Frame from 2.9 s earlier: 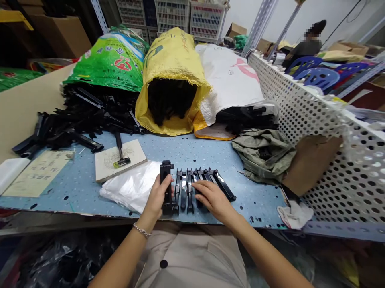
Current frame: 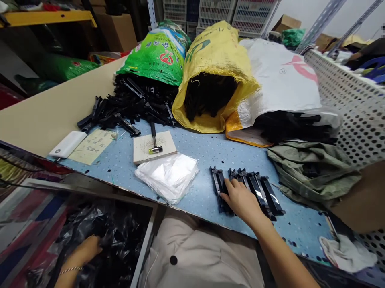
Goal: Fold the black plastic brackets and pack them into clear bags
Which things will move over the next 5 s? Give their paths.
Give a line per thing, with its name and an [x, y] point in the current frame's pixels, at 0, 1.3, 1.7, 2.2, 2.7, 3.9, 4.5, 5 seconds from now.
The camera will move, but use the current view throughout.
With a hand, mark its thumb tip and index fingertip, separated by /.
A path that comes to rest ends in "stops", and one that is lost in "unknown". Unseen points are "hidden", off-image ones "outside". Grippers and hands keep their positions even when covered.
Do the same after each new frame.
black plastic bracket: [220, 189] [187, 185] [179, 186] [154, 206] hidden hidden hidden hidden
black plastic bracket: [236, 179] [236, 179] [236, 179] [236, 179] [231, 194] [192, 166] [188, 167] [193, 183]
clear plastic bag: hidden [173, 174] [177, 179] [156, 203] hidden hidden hidden hidden
right hand: [224, 193]/[226, 185] [193, 194]/[186, 196] [188, 192]/[187, 191] [185, 217]/[176, 207] [238, 202]/[237, 192] [194, 175]/[188, 171] [190, 175]/[190, 176] [194, 191]/[192, 190]

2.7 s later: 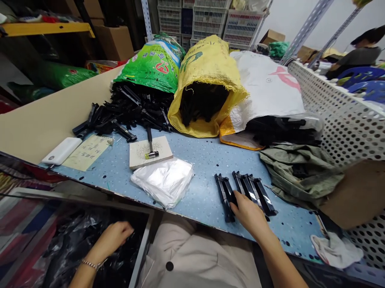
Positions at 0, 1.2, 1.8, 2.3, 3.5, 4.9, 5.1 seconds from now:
black plastic bracket: [226, 196] [185, 169] [182, 169] [188, 185] hidden hidden hidden
black plastic bracket: [245, 188] [245, 188] [245, 188] [245, 188] [238, 195] [189, 169] [184, 189]
left hand: [133, 232]/[127, 242] [170, 174]/[168, 170] [163, 176]/[171, 173] [166, 176]/[172, 163] [119, 247]/[112, 256] [161, 178]/[169, 173] [162, 179]/[171, 165]
right hand: [233, 203]/[232, 194] [189, 177]/[184, 174] [185, 177]/[186, 179] [190, 193]/[188, 193] [247, 202]/[246, 197] [192, 181]/[192, 183] [191, 198]/[190, 201]

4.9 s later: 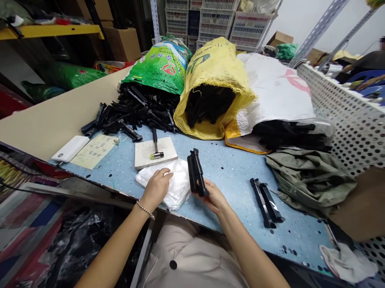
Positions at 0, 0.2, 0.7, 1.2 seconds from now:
black plastic bracket: [196, 173] [190, 193] [157, 215] hidden
clear plastic bag: [172, 182] [175, 181] [157, 209] hidden
left hand: [166, 180]/[174, 175] [168, 181]/[176, 167] [151, 242]/[169, 225] [134, 239]/[129, 248]
right hand: [198, 185]/[197, 186] [197, 202]/[196, 204] [195, 224]/[187, 211] [262, 210]/[259, 210]

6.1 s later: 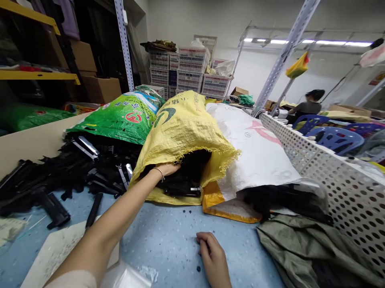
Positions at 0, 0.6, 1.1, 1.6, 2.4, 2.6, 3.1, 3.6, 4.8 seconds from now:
black plastic bracket: hidden hidden [172, 256] [172, 256] [172, 256] [172, 256] [167, 245] outside outside
left hand: [177, 154]/[175, 151] [184, 206]/[186, 198] [195, 280]/[177, 219] outside outside outside outside/[167, 274] outside outside
right hand: [202, 242]/[196, 241] [210, 240]/[205, 233] outside/[199, 269] outside outside outside [174, 266]/[176, 246] outside outside

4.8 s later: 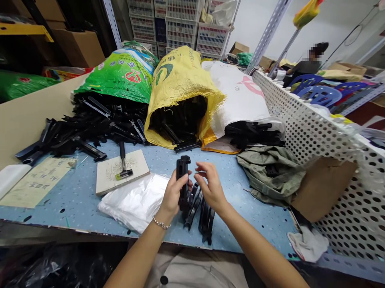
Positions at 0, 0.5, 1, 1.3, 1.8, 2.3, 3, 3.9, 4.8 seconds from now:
black plastic bracket: [182, 182] [176, 191] [194, 205] [208, 216] stops
black plastic bracket: [188, 146] [188, 146] [185, 147] [180, 143] [181, 194] [175, 190] [197, 212] stops
black plastic bracket: hidden hidden hidden hidden [187, 140] [187, 140] [186, 138] [181, 197] [187, 204]
left hand: [188, 175]/[188, 171] [182, 179]/[181, 175] [192, 196]/[188, 184] [188, 189]/[179, 174] [189, 186]/[187, 177] [178, 182]/[178, 177] [182, 189]/[180, 179] [183, 183]/[185, 183] [185, 198]/[180, 185]
right hand: [195, 180]/[192, 171] [185, 210]/[182, 206] [190, 150]/[183, 144] [187, 150]/[184, 147] [192, 176]/[185, 170] [184, 214]/[181, 211] [189, 148]/[189, 148] [190, 207]/[188, 200] [181, 150]/[180, 146]

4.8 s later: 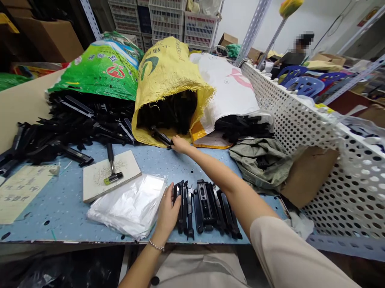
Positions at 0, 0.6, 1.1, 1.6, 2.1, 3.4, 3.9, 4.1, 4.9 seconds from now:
black plastic bracket: [192, 211] [192, 211] [192, 211] [192, 211] [192, 211] [192, 211] [185, 223] [180, 218] [150, 199]
black plastic bracket: [180, 205] [165, 273] [150, 266] [153, 212] [142, 193] hidden hidden hidden hidden
black plastic bracket: [162, 138] [173, 143] stops
left hand: [179, 197]/[174, 184] [176, 232]/[179, 227] [148, 205]/[148, 208] [142, 202]/[138, 206] [128, 206]/[139, 196] unknown
right hand: [173, 148]/[172, 144] [196, 254]/[176, 219] [178, 270]/[177, 241] [173, 212]/[171, 209] [160, 195]/[160, 196] [200, 229]/[190, 216] [199, 217]/[195, 204] [192, 211]/[188, 202] [158, 198]/[159, 198]

